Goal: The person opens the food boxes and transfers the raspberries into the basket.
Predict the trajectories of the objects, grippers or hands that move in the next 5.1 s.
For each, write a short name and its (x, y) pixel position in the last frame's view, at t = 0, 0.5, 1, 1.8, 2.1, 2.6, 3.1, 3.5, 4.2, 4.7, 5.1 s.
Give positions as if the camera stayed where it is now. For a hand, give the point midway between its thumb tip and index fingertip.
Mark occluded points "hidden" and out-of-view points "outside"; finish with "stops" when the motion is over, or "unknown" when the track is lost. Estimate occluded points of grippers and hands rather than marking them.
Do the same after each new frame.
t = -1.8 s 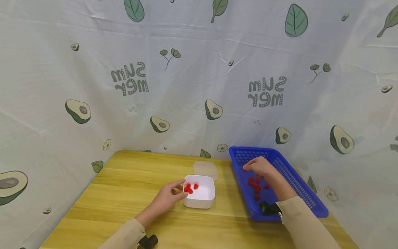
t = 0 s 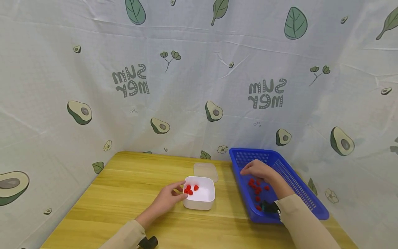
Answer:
right hand: (249, 175) (238, 170) (223, 174) (205, 183) (201, 186) (198, 191) stops

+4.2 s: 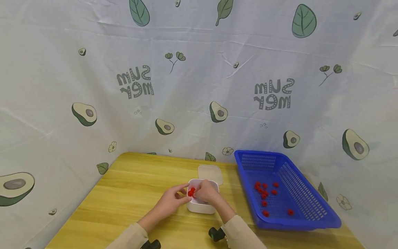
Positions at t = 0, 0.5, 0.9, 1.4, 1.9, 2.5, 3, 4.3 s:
red raspberry: (193, 190) (193, 190) (196, 188) (199, 187) (207, 180) (224, 172) (244, 171) hidden
right hand: (202, 198) (202, 197) (201, 196) (206, 188) (214, 181) (232, 173) (252, 172) unknown

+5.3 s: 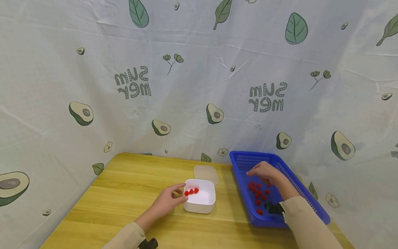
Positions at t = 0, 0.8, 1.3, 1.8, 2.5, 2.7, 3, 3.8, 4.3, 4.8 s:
right hand: (255, 176) (231, 174) (219, 181) (209, 185) (203, 190) (203, 191) (205, 192) (201, 195) stops

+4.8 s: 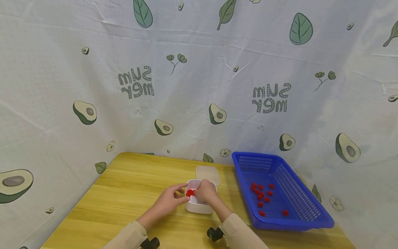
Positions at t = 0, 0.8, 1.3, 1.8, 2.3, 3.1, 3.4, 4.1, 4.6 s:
red raspberry: (194, 192) (200, 184) (214, 176) (229, 173) (246, 172) (263, 180) (266, 183) (265, 192) (265, 192)
right hand: (204, 195) (209, 187) (224, 182) (240, 178) (256, 177) (276, 182) (280, 185) (278, 184) (258, 178)

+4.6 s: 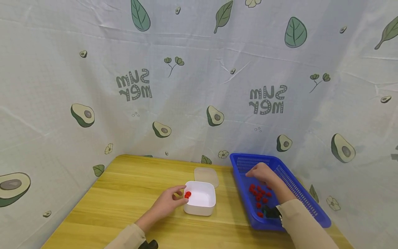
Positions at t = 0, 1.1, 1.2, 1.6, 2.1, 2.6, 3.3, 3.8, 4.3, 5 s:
right hand: (256, 179) (217, 180) (215, 182) (207, 186) (201, 191) (199, 195) (197, 196) (197, 198) (198, 199) (200, 196)

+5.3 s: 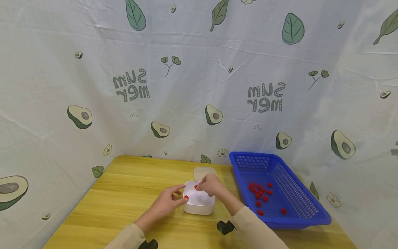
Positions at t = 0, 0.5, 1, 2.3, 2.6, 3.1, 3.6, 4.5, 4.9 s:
red raspberry: (197, 187) (208, 179) (226, 174) (259, 186) (263, 190) hidden hidden hidden hidden
right hand: (204, 191) (216, 182) (234, 177) (271, 187) (277, 189) (281, 191) (262, 182) (223, 178) (212, 182)

